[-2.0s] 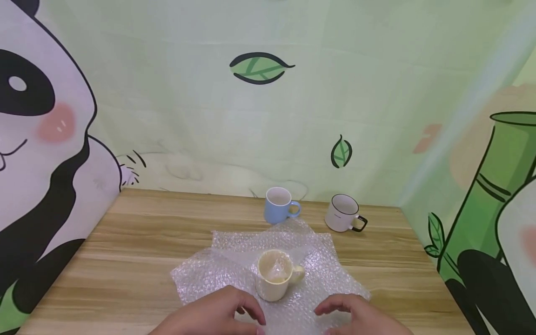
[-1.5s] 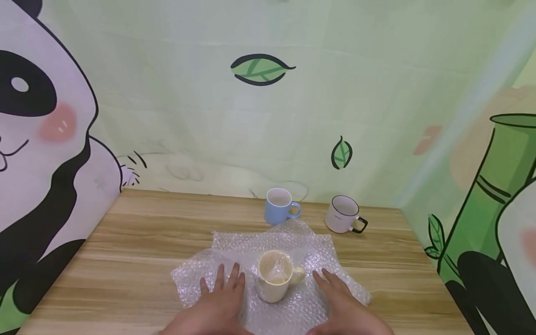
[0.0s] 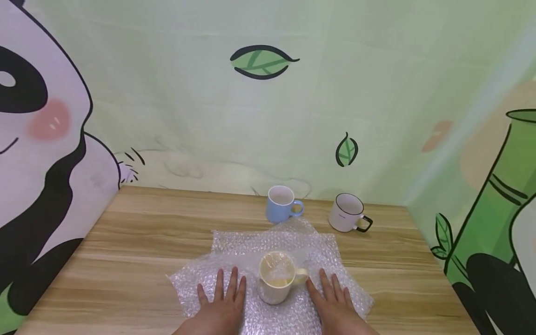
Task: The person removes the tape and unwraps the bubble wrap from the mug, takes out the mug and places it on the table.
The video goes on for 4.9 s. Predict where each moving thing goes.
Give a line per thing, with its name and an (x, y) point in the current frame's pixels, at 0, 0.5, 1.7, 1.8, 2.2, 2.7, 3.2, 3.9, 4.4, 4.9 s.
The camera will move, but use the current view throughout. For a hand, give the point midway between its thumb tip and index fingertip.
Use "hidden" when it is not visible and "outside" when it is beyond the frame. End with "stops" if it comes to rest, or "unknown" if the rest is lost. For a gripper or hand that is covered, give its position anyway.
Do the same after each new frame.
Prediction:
clear bubble wrap sheet: (273, 296) (273, 296) (274, 285) stops
left hand: (244, 298) (248, 296) (247, 292) (247, 292) (247, 291) (249, 292) (246, 287) (237, 285) (237, 276) (254, 254)

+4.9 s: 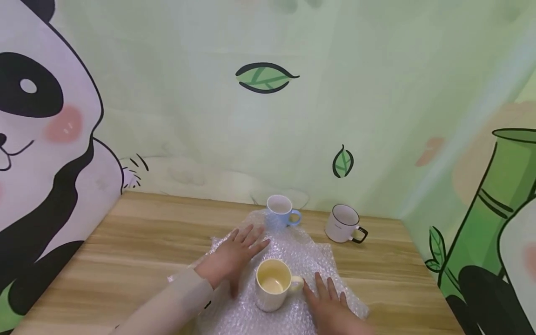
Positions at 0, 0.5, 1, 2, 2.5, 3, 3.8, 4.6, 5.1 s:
pale yellow mug: (273, 285) (273, 285) (273, 285) (273, 285) (273, 285) (273, 283) (256, 250) (235, 223) (227, 213)
clear bubble wrap sheet: (271, 290) (272, 283) (268, 277) (252, 280) stops
left hand: (251, 260) (253, 260) (253, 260) (254, 267) (268, 280) (269, 276) (256, 244) (236, 216) (230, 205)
right hand: (299, 299) (296, 300) (296, 301) (295, 270) (288, 271) (290, 273) (274, 243) (252, 218) (248, 209)

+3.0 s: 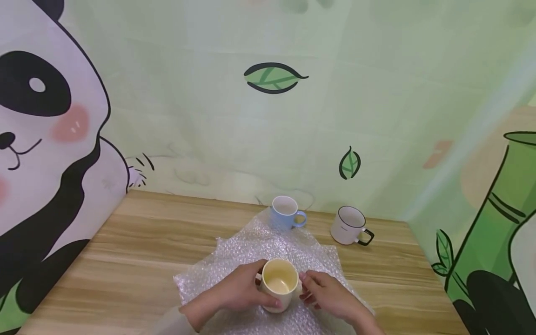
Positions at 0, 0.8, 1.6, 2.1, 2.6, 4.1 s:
pale yellow mug: (279, 285) (262, 251) (241, 223) (233, 214) (227, 206) (217, 213)
left hand: (275, 277) (263, 245) (243, 216) (236, 206) (228, 198) (219, 204)
right hand: (296, 275) (281, 245) (259, 219) (254, 210) (249, 212) (240, 216)

